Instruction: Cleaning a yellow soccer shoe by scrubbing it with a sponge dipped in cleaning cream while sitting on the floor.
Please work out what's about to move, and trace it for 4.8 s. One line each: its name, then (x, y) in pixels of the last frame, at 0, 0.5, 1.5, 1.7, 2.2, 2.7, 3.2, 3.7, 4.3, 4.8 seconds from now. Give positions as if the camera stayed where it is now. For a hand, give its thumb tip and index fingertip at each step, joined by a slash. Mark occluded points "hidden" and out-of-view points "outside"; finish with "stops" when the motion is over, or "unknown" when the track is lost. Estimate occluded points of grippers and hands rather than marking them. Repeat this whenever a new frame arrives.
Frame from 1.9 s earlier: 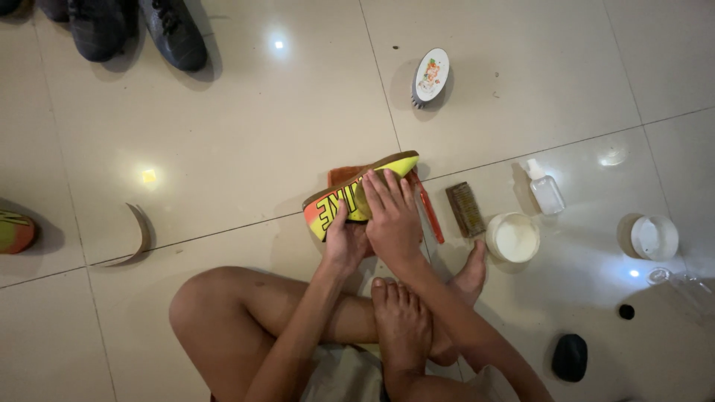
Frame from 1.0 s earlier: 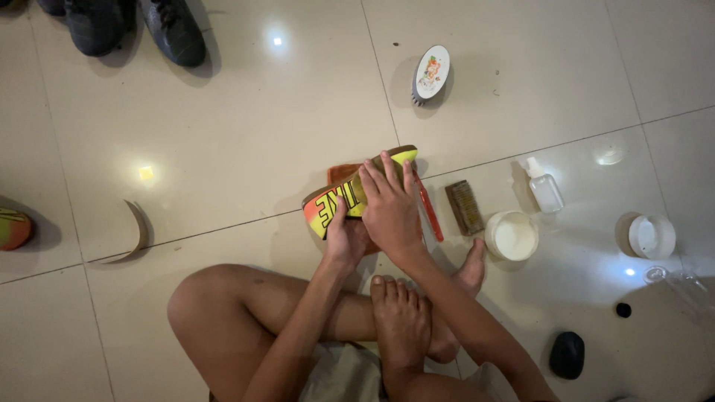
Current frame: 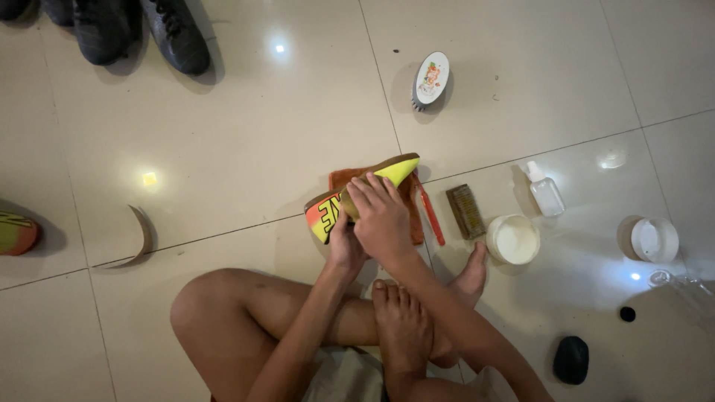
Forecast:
round olive-yellow sponge: (357, 199) (363, 196) (374, 191) (389, 184) (386, 184) (376, 188) (380, 188) (374, 194) (384, 191) (387, 183)
left hand: (341, 204)/(363, 194) (336, 193)/(363, 188) (337, 203)/(374, 196) (338, 200)/(376, 197) (337, 201)/(372, 198) (338, 203)/(370, 200) (331, 197)/(371, 193) stops
right hand: (366, 213)/(348, 184) (386, 212)/(371, 180) (389, 208)/(365, 180) (398, 202)/(374, 174) (397, 208)/(374, 176) (393, 212)/(367, 180) (393, 210)/(368, 177) (392, 209)/(363, 183) (397, 200)/(368, 180) (396, 202)/(368, 175)

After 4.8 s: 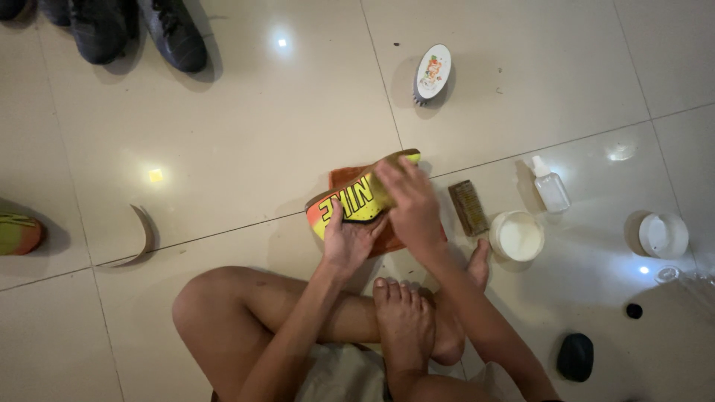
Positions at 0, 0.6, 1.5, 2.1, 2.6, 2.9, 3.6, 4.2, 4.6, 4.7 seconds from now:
round olive-yellow sponge: (390, 182) (398, 181) (399, 184) (403, 171) (398, 179) (381, 199) (396, 183) (386, 194) stops
right hand: (399, 201)/(370, 174) (411, 202)/(388, 167) (409, 201)/(388, 171) (412, 188)/(396, 157) (409, 199)/(390, 163) (394, 217)/(372, 183) (407, 204)/(389, 166) (396, 212)/(378, 178) (394, 218)/(373, 184) (398, 214)/(378, 180)

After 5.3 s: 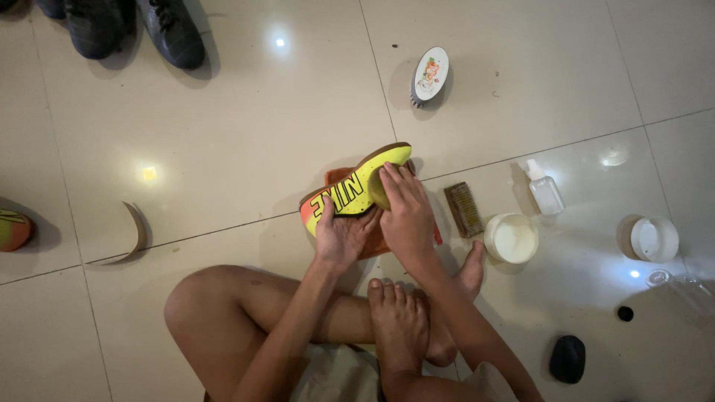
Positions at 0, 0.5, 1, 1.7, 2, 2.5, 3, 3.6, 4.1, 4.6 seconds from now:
round olive-yellow sponge: (388, 186) (385, 182) (379, 184) (355, 196) (365, 189) (382, 179) (390, 182) (392, 179) (376, 195) (382, 190)
right hand: (397, 204)/(380, 170) (395, 197)/(379, 167) (391, 198)/(372, 171) (372, 211)/(347, 182) (377, 205)/(357, 179) (390, 200)/(372, 171) (397, 200)/(376, 173) (399, 200)/(378, 170) (388, 214)/(363, 180) (392, 208)/(368, 180)

